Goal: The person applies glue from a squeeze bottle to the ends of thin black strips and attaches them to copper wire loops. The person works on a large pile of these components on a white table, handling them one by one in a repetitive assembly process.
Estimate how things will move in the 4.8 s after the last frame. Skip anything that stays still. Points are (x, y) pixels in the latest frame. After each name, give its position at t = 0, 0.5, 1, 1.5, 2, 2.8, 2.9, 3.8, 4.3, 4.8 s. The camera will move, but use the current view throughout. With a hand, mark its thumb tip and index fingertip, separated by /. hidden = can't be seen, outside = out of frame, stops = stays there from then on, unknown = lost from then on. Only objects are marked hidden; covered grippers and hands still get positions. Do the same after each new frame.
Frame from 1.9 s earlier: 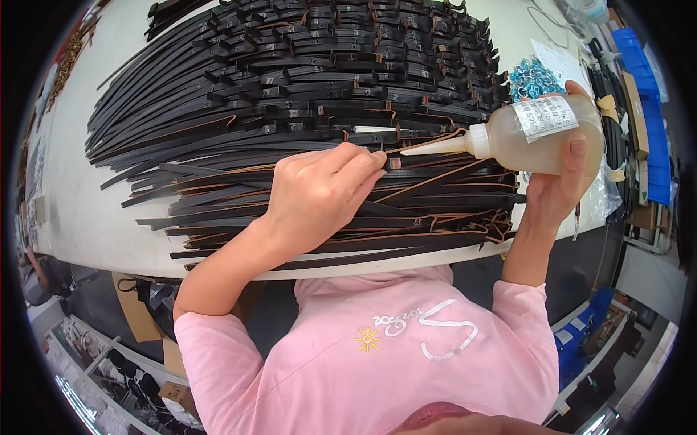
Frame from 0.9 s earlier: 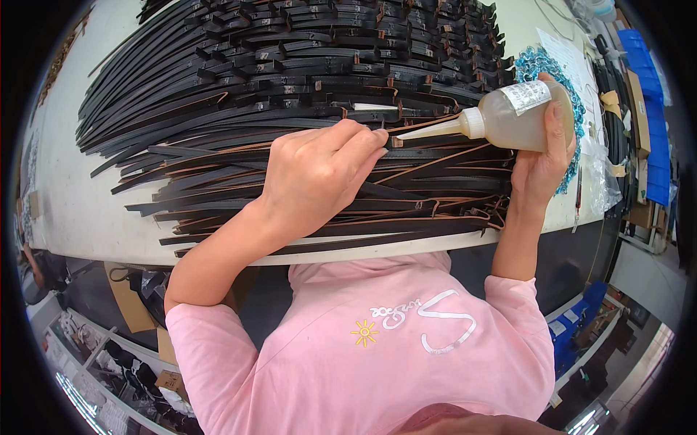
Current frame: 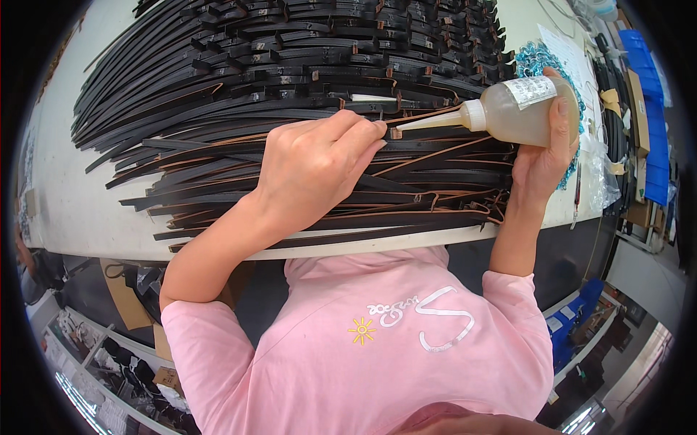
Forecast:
translucent glue squeeze bottle: (521, 111) (584, 113) (532, 126) (547, 146) (529, 169) (528, 163) (527, 163) (532, 154) (545, 140) (527, 162)
thin black leather strap: (389, 133) (373, 130) (345, 132) (352, 123) (358, 122) stops
left hand: (372, 142)/(375, 131) (352, 137)/(373, 116) (343, 142)/(358, 120) (363, 132)/(369, 109) stops
right hand: (563, 97)/(550, 71) (598, 101)/(561, 62) (591, 132)/(559, 72) (601, 175)/(591, 107) (573, 216)/(596, 141) (577, 207)/(594, 133) (574, 204)/(594, 131) (578, 190)/(592, 123) (597, 158)/(586, 103) (572, 202)/(592, 131)

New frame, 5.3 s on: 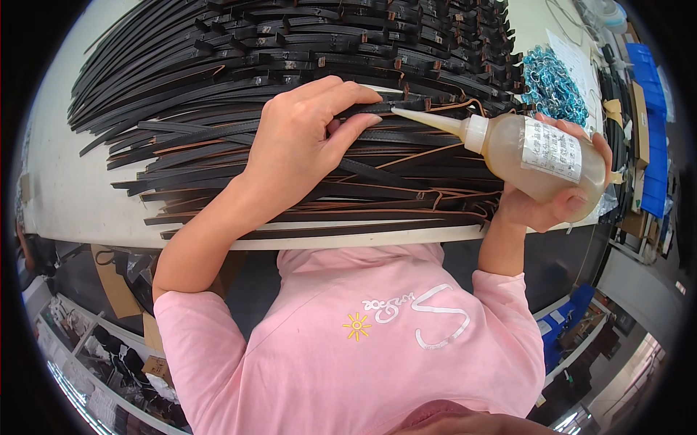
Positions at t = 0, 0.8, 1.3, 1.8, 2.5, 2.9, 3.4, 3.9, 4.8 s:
translucent glue squeeze bottle: (538, 159) (584, 109) (562, 103) (601, 186) (586, 149) (478, 99) (547, 111) (534, 133) (527, 128)
thin black leather strap: (365, 110) (189, 48) (143, 70) hidden hidden hidden hidden hidden hidden
thin black leather strap: hidden hidden hidden (419, 160) (357, 86) (354, 118) (345, 143) (358, 142) (361, 143)
left hand: (367, 119)/(374, 99) (208, 55)/(213, 27) (150, 74)/(152, 60) (378, 184)/(396, 169) (315, 88)/(341, 51) (374, 134)/(376, 109) (359, 151)/(365, 136) stops
right hand: (584, 197)/(595, 131) (597, 112)/(573, 77) (600, 108)/(581, 78) (625, 207)/(616, 167) (601, 150)/(568, 110) (489, 71)/(415, 84) (598, 101)/(556, 54) (587, 133)/(573, 91) (575, 123)/(563, 85)

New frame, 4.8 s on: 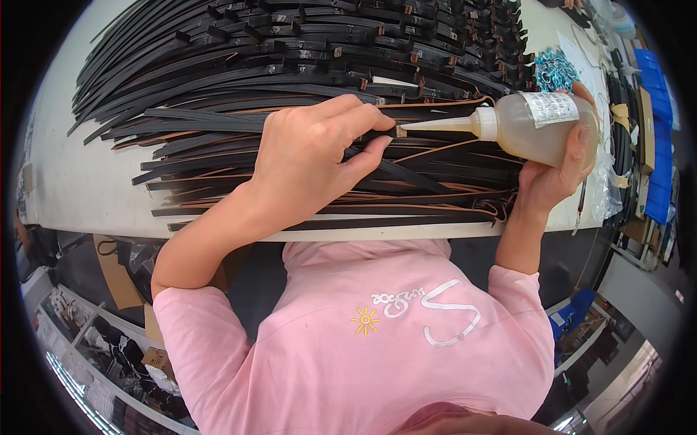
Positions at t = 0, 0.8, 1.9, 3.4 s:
translucent glue squeeze bottle: (540, 127) (556, 118) (533, 185) (545, 169)
thin black leather strap: (376, 135) (292, 122) (369, 117) (368, 118)
left hand: (371, 140)/(379, 125) (297, 132)/(317, 104) (370, 126)/(380, 105) (369, 128)/(381, 107)
right hand: (587, 124)/(575, 86) (603, 111)/(565, 63) (563, 246)/(602, 175) (590, 210)/(605, 145)

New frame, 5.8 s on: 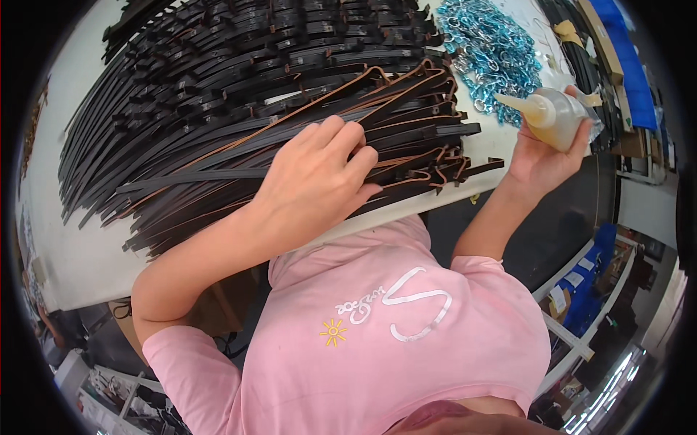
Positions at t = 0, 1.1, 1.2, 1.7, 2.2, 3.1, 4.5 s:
translucent glue squeeze bottle: (555, 117) (383, 85) (386, 83) (377, 95) (370, 103) (417, 93) (464, 81)
thin black leather strap: (376, 172) (256, 136) (268, 133) (269, 131) (289, 134) (289, 141) (307, 140)
left hand: (363, 184)/(367, 164) (250, 154)/(252, 131) (259, 150)/(262, 131) (261, 142)/(261, 117) (267, 131)/(262, 129) (293, 153)/(294, 133) (287, 157)/(292, 135)
right hand: (590, 125)/(569, 92) (394, 51)/(300, 89) (395, 45)/(297, 82) (409, 53)/(301, 85) (391, 55)/(296, 95) (412, 33)/(331, 89) (522, 59)/(497, 22)

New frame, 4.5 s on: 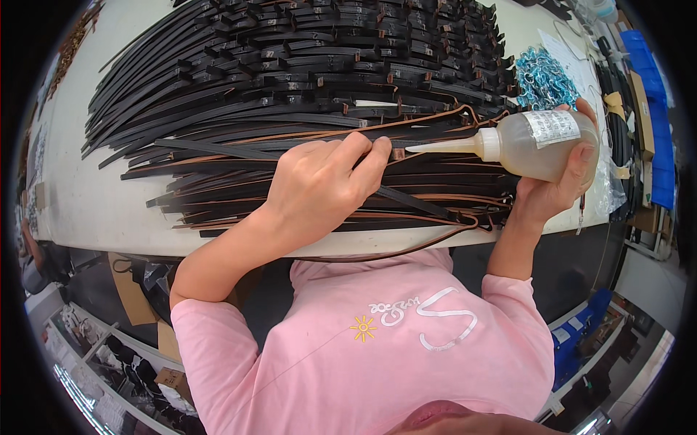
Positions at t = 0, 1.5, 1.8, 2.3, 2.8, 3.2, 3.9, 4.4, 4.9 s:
translucent glue squeeze bottle: (540, 145) (534, 148) (547, 133) (532, 161) (518, 194) (516, 193) (515, 192) (517, 188) (566, 140)
thin black leather strap: (393, 153) (392, 152) (317, 159) (359, 145) (363, 141) (364, 141) (363, 141) (363, 141) (354, 144)
left hand: (367, 163)/(382, 145) (360, 160)/(380, 141) (321, 171)/(340, 139) (366, 156)/(374, 134) (369, 151)/(374, 130) (369, 149)/(374, 128) (369, 149)/(373, 128) (368, 149)/(374, 128) (367, 152)/(367, 133)
right hand: (593, 145)/(577, 101) (581, 126)/(543, 84) (591, 119)/(555, 76) (589, 174)/(579, 111) (555, 247)/(594, 178) (548, 244)/(591, 179) (551, 236)/(592, 172) (556, 231)/(590, 165) (598, 133)/(564, 91)

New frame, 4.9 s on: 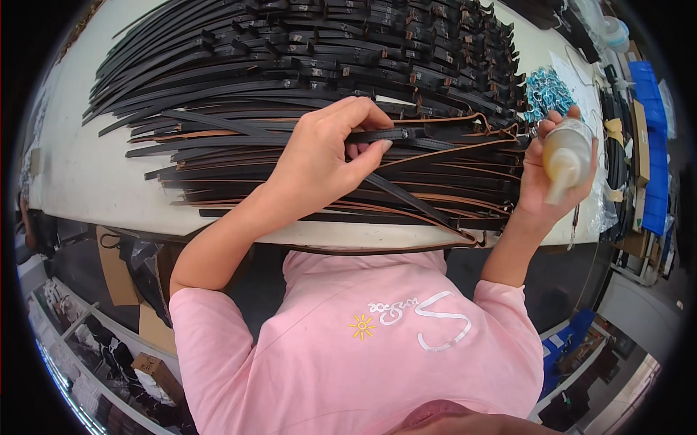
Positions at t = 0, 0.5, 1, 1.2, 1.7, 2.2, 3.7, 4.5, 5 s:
translucent glue squeeze bottle: (567, 153) (552, 157) (548, 148) (573, 152) (609, 190) (609, 203) (570, 146) (507, 123) (499, 128)
thin black leather strap: (370, 136) hidden (179, 37) hidden hidden hidden hidden hidden hidden
thin black leather strap: (354, 251) (354, 251) (354, 251) (354, 251) (363, 243) (353, 247) (332, 115) (411, 106) (401, 114)
right hand: (598, 150)/(570, 108) (590, 162)/(576, 123) (588, 153)/(575, 116) (613, 163)/(599, 126) (630, 214)/(624, 178) (628, 223)/(624, 190) (587, 137)/(541, 100) (516, 82)/(455, 90) (507, 87)/(451, 94)

